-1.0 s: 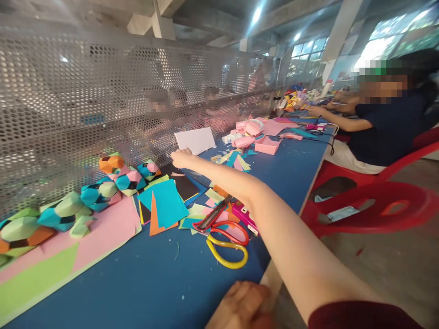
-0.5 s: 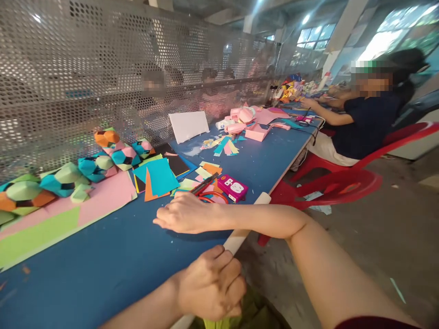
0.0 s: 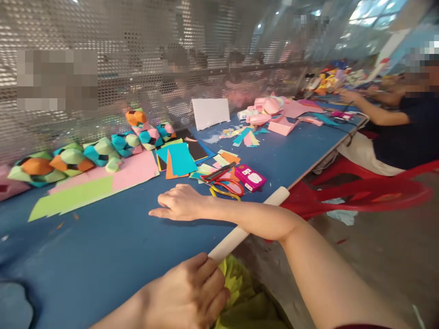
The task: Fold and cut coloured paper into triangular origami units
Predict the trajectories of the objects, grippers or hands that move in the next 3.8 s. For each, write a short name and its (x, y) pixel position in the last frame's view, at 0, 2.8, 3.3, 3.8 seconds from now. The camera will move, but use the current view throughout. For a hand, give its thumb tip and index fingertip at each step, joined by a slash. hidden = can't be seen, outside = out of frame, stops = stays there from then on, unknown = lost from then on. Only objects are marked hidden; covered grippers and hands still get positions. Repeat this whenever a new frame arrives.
black-topped stack of coloured paper: (189, 151) (188, 154) (180, 151) (175, 147)
bunch of teal and orange paper pieces: (178, 159) (180, 160) (175, 156) (170, 151)
left hand: (226, 294)/(218, 298) (164, 159)/(162, 163) (160, 159)/(160, 161) (155, 156)/(157, 158)
right hand: (148, 216)/(165, 207) (194, 143)/(196, 145) (184, 139)/(184, 141) (184, 135)/(180, 132)

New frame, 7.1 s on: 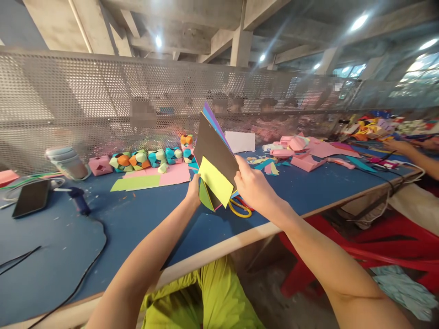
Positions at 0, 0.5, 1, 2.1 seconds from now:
black-topped stack of coloured paper: (214, 151) (204, 153) (198, 149) (155, 235)
lime green paper pieces: (215, 183) (209, 195) (211, 219) (211, 219)
right hand: (239, 175)/(230, 157) (233, 185)/(217, 168) (230, 166)/(227, 148) (177, 188)/(182, 193)

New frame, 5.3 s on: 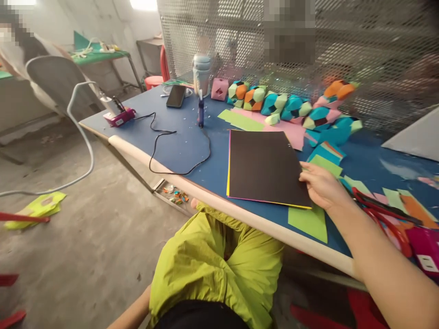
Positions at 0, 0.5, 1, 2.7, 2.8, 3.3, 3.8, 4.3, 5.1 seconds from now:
black-topped stack of coloured paper: (265, 167) (265, 167) (265, 167) (265, 167) (265, 167) (265, 167) (259, 162) (257, 166) (236, 175)
crumpled white tissue: hidden hidden (235, 207) (330, 121) (316, 126) (288, 137) (294, 144) (287, 147) (289, 136)

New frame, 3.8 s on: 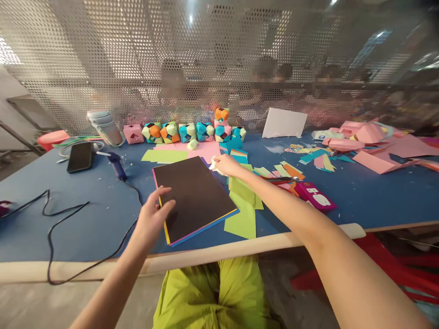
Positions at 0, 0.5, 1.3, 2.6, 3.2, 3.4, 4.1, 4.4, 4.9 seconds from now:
black-topped stack of coloured paper: (192, 196) (197, 196) (176, 221) (173, 184) (171, 165) (178, 161) (175, 161) (178, 160) (182, 161)
large pink and green paper sheets: (182, 154) (182, 154) (182, 154) (174, 149) (174, 148) (175, 147) (182, 150) stops
left hand: (176, 201)/(174, 191) (165, 190)/(162, 189) (150, 215)/(146, 204) (156, 186)/(150, 178) (161, 161)/(161, 163) (172, 159)/(174, 162) (183, 155)/(186, 158) (188, 155)/(190, 158) (157, 149)/(154, 147)
right hand: (216, 166)/(213, 169) (208, 171)/(211, 171) (210, 165)/(205, 167) (199, 151)/(199, 149) (199, 151)/(198, 150) (199, 151)/(198, 150) (199, 158)/(197, 158) (200, 158)/(198, 159) (210, 156)/(207, 155)

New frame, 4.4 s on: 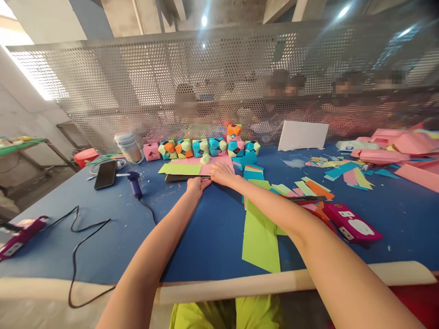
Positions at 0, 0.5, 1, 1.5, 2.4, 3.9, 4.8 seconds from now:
lime green paper pieces: (261, 228) (261, 228) (261, 228) (263, 224) (249, 203) (267, 199) (267, 199)
crumpled white tissue: hidden hidden hidden (331, 172) (317, 204) hidden (325, 258)
red and black utility knife: (305, 198) (305, 198) (305, 198) (305, 198) (297, 197) (266, 218) (279, 226)
red and yellow handled scissors: (316, 211) (316, 211) (316, 211) (316, 211) (316, 211) (307, 221) (291, 227)
left hand: (202, 171)/(204, 174) (172, 166)/(169, 164) (180, 172)/(178, 174) (260, 209)/(260, 202) (266, 213)/(263, 210) (273, 205)/(271, 204) (286, 209)/(295, 214)
right hand: (213, 175)/(212, 175) (224, 173)/(221, 171) (217, 181)/(216, 179) (318, 168)/(312, 170) (313, 210)/(303, 193) (319, 226)/(317, 227) (297, 235)/(297, 237)

